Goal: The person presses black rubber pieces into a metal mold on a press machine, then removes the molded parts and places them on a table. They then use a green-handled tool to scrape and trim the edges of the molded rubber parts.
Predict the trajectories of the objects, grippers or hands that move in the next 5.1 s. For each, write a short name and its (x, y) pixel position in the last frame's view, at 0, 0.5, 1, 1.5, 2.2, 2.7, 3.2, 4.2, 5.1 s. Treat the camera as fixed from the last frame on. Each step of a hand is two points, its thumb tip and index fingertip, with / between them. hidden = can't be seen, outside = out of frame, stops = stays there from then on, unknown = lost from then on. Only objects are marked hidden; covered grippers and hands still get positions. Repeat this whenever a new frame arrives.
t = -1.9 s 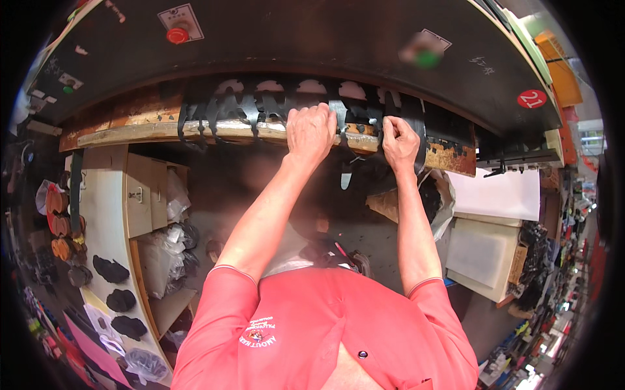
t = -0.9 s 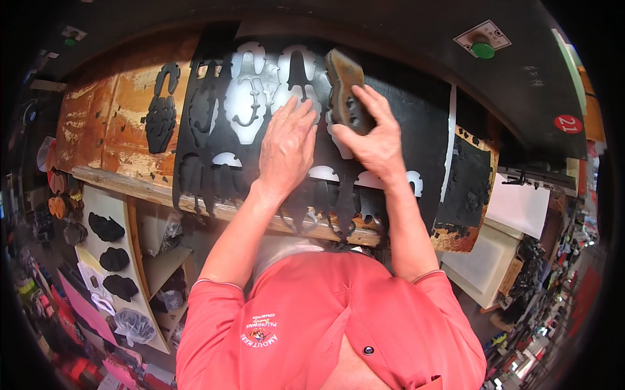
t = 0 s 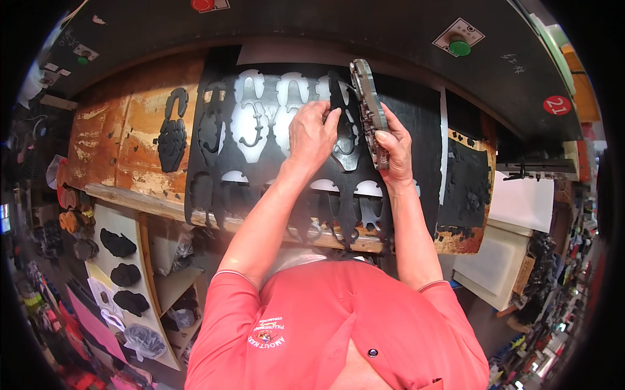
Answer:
black rubber sheet with cut-outs: (278, 161) (278, 161) (278, 161) (318, 164) (325, 184) (325, 175) (335, 211) (357, 217) (318, 229)
sole-shaped metal cutting die: (370, 112) (375, 110) (370, 111) (377, 114) (378, 123) (381, 139) (386, 148) (396, 166) (394, 173)
sliding wooden press table: (264, 200) (264, 200) (264, 200) (264, 200) (264, 200) (292, 208) (296, 192) (298, 189) (272, 235)
black rubber cut piece: (342, 122) (182, 88) (177, 122) hidden hidden hidden hidden hidden hidden
left hand: (333, 111)/(326, 105) (167, 72)/(175, 70) (168, 112)/(157, 106) (258, 125)/(249, 107) (348, 147)/(341, 116) (322, 216)/(322, 215) (328, 206)/(323, 207) (337, 221)/(329, 221) (372, 207)/(372, 181)
right hand: (378, 133)/(373, 103) (385, 133)/(380, 104) (379, 133)/(376, 102) (367, 145)/(381, 115) (364, 144)/(382, 116) (381, 144)/(397, 128) (430, 158)/(430, 161) (404, 218)/(403, 218) (394, 205)/(401, 170)

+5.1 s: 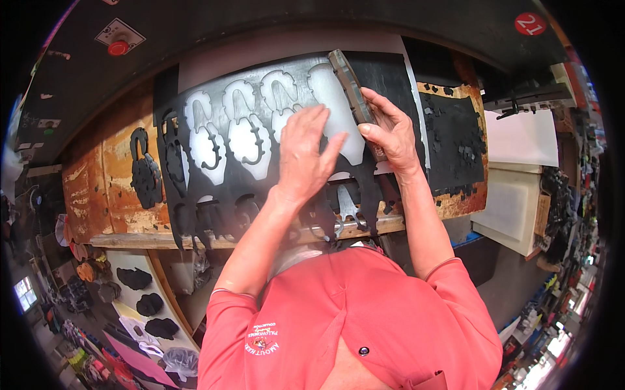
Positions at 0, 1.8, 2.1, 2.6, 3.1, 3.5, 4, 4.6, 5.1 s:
black rubber sheet with cut-outs: (278, 171) (325, 156) (325, 156) (325, 156) (325, 156) (325, 156) (298, 166) (309, 163) (311, 172)
sole-shaped metal cutting die: (355, 100) (320, 75) (329, 78) (360, 95) (382, 98) (385, 97) (375, 96) (378, 92) (384, 111)
black rubber cut piece: hidden hidden hidden (155, 167) (130, 164) (142, 161) hidden hidden hidden
left hand: (339, 140)/(329, 110) (258, 122)/(262, 129) (224, 135)/(223, 130) (147, 185)/(150, 179) (120, 183)/(123, 172) (131, 179)/(138, 173) (288, 144)/(270, 111) (276, 141)/(259, 112) (267, 171)/(265, 154)
right hand: (361, 130)/(361, 94) (326, 108)/(325, 77) (344, 108)/(337, 79) (371, 119)/(367, 89) (394, 122)/(387, 90) (398, 122)/(390, 89) (384, 119)/(380, 88) (372, 124)/(379, 91) (383, 147)/(399, 106)

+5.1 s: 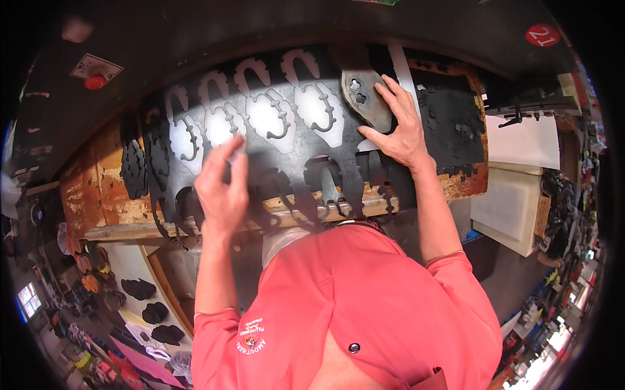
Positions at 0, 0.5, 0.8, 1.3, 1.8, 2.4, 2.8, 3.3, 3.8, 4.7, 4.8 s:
black rubber sheet with cut-outs: (288, 156) (291, 162) (303, 186) (321, 184) (298, 159) (280, 150) (294, 153) stops
sole-shaped metal cutting die: (363, 93) (375, 121) (375, 121) (375, 121) (375, 121) (369, 69) (388, 71) (386, 69) (353, 75) (361, 65) (375, 63)
sliding wooden press table: (283, 203) (279, 207) (282, 202) (302, 196) (285, 193) (283, 208) stops
black rubber cut piece: hidden hidden hidden hidden hidden hidden (380, 84) (302, 94) outside hidden hidden
left hand: (244, 157)/(241, 139) (303, 191)/(301, 192) (301, 187)/(297, 187) (302, 182)/(297, 181) (307, 190)/(300, 188) (338, 119)/(337, 96) (398, 117)/(387, 96) (273, 124)/(277, 122) (208, 6)/outside (226, 10)/outside (251, 75)/(248, 50)
right hand: (365, 130)/(377, 85) (412, 103)/(416, 102) (397, 143)/(398, 142) (371, 171)/(371, 167) (375, 169)/(377, 165) (372, 108)/(376, 72) (397, 91)/(391, 70) (389, 93)/(388, 71) (344, 117)/(351, 78) (349, 109)/(357, 72) (362, 104)/(369, 69)

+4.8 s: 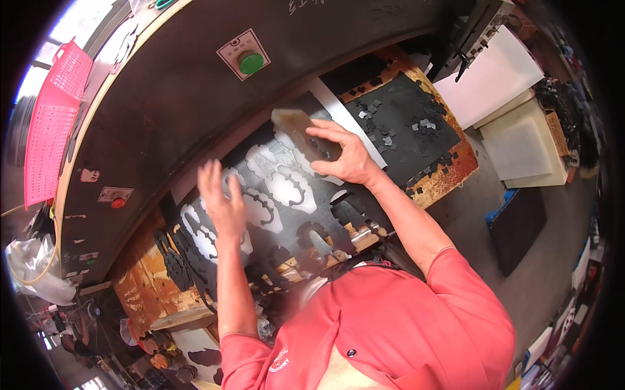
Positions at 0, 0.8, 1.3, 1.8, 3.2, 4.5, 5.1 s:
black rubber sheet with cut-outs: (288, 216) (290, 214) (282, 226) (288, 224) (388, 262) (513, 307) (457, 322)
sole-shaped metal cutting die: (306, 136) (401, 124) (367, 121) (370, 120) (412, 132) stops
left hand: (229, 178)/(216, 162) (248, 191)/(234, 179) (259, 194)/(243, 182) (286, 213)/(269, 198) (380, 276)/(378, 273) (554, 334)/(555, 330) (458, 378)/(459, 376)
right hand: (317, 166)/(311, 131) (402, 124)/(407, 107) (373, 148)/(375, 120) (359, 136)/(363, 107) (447, 292)/(451, 292) (530, 370)/(528, 372) outside

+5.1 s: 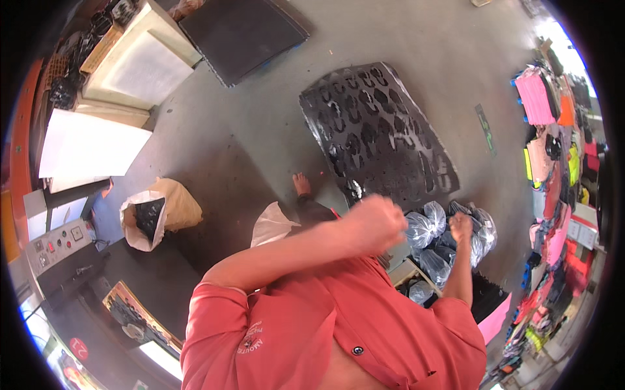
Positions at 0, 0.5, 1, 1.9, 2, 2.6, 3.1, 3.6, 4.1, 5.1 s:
left hand: (397, 239)/(395, 230) outside outside outside outside outside outside outside outside outside
right hand: (451, 221)/(452, 220) (334, 176)/(332, 169) (275, 216)/(272, 208) (227, 383)/(226, 384) outside outside outside outside outside outside/(384, 389)

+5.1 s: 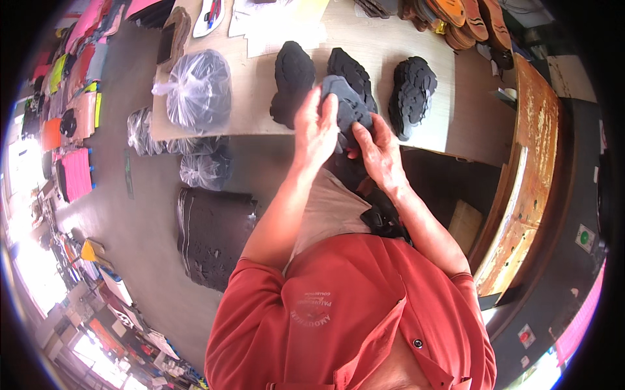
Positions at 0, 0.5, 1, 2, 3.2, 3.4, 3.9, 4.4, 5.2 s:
small stack of black rubber cut pieces: (344, 109) (316, 73) (354, 83) stops
tall stack of black rubber cut pieces: (291, 83) (291, 83) (291, 83) (298, 93) (344, 132) (370, 160) (436, 161) (482, 209) (425, 186)
left hand: (335, 95)/(333, 84) (312, 56)/(311, 55) (355, 80)/(341, 63) (303, 74)/(294, 79) (307, 87)/(335, 96) (343, 100)/(368, 109) (414, 108)/(451, 125) (458, 156)/(493, 170) (396, 139)/(426, 141)
right hand: (353, 124)/(355, 114) (324, 85)/(340, 78) (365, 96)/(376, 87) (293, 87)/(314, 88) (326, 100)/(356, 54) (365, 106)/(378, 80) unknown

